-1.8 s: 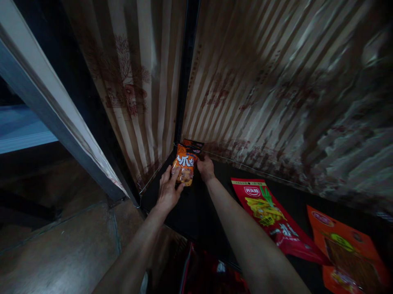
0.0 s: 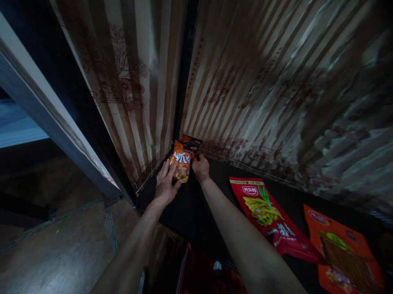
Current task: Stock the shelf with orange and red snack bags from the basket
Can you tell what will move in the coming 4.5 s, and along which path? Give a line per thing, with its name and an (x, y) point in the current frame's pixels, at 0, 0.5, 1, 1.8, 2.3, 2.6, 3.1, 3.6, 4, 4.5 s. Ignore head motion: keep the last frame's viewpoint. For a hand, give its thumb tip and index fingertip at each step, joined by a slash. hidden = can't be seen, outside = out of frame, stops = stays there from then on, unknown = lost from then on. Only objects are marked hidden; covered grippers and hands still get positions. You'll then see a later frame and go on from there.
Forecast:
orange snack bag with white characters: (182, 160) (181, 162) (183, 164) (183, 169) stops
left hand: (179, 181)/(177, 162) (179, 180)/(175, 161) (186, 184)/(188, 171) outside outside outside/(308, 276) (283, 242)/(264, 225) (298, 275)/(280, 256) (266, 228)/(260, 229) (268, 222)/(259, 220)

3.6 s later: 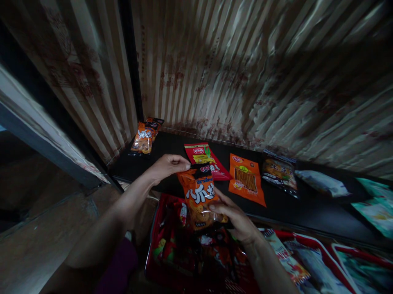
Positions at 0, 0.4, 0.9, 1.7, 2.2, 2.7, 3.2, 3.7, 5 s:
orange snack bag with white characters: (202, 198) (197, 186) (202, 179) (205, 179) (205, 178) (199, 177) (206, 175) (213, 173) (208, 170)
left hand: (193, 169)/(192, 167) (188, 157)/(188, 160) (185, 151)/(185, 154) (189, 153)/(187, 154) (188, 151)/(184, 158) (182, 148)/(178, 158) (185, 153)/(180, 158) (201, 164)/(200, 164) (200, 174)/(197, 157)
right hand: (210, 203)/(206, 186) (215, 192)/(209, 184) (226, 192)/(220, 197) (231, 196)/(230, 201) (229, 193)/(233, 201) (210, 200)/(212, 204) (219, 199)/(225, 201) (222, 200)/(227, 200) (224, 198)/(227, 199)

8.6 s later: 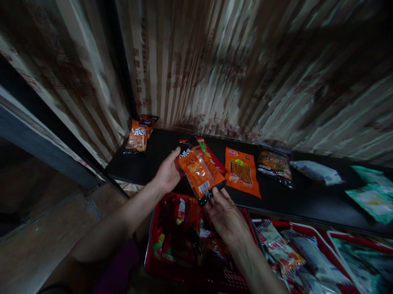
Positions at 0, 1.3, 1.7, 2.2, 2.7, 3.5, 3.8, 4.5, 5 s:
orange snack bag with white characters: (200, 171) (190, 182) (195, 180) (199, 181) (202, 182) (205, 178) (209, 173) (201, 175) (193, 172)
left hand: (181, 148)/(189, 152) (177, 151)/(173, 151) (178, 151)/(174, 151) (179, 151)/(175, 154) (180, 160)/(177, 158) (180, 156)/(181, 160) (189, 159)/(192, 160) (196, 162)/(197, 164) (186, 159)/(187, 163)
right hand: (212, 187)/(216, 185) (200, 199)/(203, 190) (219, 189)/(221, 192) (223, 190)/(225, 195) (228, 187)/(230, 193) (210, 196)/(215, 178) (221, 186)/(218, 176) (212, 187)/(208, 181) (197, 188)/(196, 180)

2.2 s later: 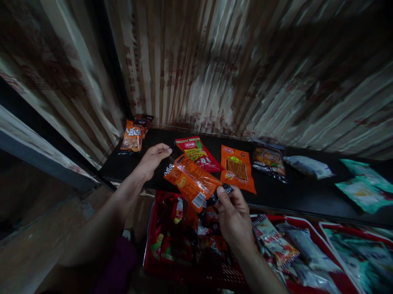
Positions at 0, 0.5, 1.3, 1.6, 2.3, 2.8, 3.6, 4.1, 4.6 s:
orange snack bag with white characters: (195, 180) (198, 181) (200, 177) (205, 171) (197, 173) (188, 171) (148, 146) (128, 139) (129, 141)
left hand: (174, 150)/(170, 153) (175, 159)/(172, 157) (175, 155)/(176, 159) (184, 158)/(187, 159) (191, 161)/(193, 162) (181, 158)/(183, 162) (142, 159)/(135, 141) (120, 150)/(115, 136) (121, 151)/(119, 138)
right hand: (219, 188)/(220, 193) (223, 185)/(225, 190) (205, 194)/(210, 176) (216, 184)/(213, 174) (207, 185)/(204, 179) (193, 187)/(191, 179) (148, 162)/(152, 155) (130, 155)/(134, 148) (133, 157)/(136, 149)

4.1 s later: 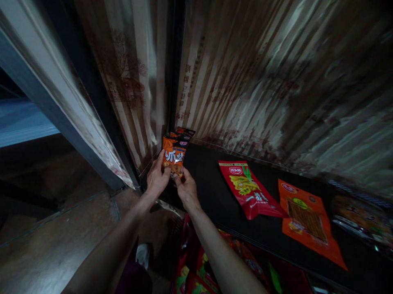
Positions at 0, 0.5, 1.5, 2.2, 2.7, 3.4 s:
right hand: (174, 174)/(177, 165) (175, 175)/(178, 167) (180, 159)/(179, 156) (180, 155)/(181, 151) (181, 156)/(180, 153) (180, 160)/(181, 156)

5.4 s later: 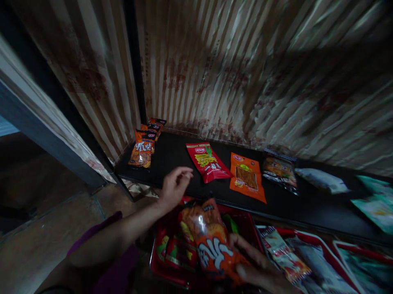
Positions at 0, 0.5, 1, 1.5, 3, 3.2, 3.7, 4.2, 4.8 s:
orange snack bag with white characters: hidden (204, 185) (216, 199) (221, 210) (212, 174) (214, 176) (228, 194) (226, 175) (232, 175)
left hand: (191, 178)/(193, 175) (208, 189)/(201, 174) (219, 211)/(210, 183) (215, 192)/(217, 188) (195, 153)/(192, 158) (200, 157)/(197, 159) (208, 193)/(204, 188) (214, 192)/(209, 184) (218, 190)/(214, 193)

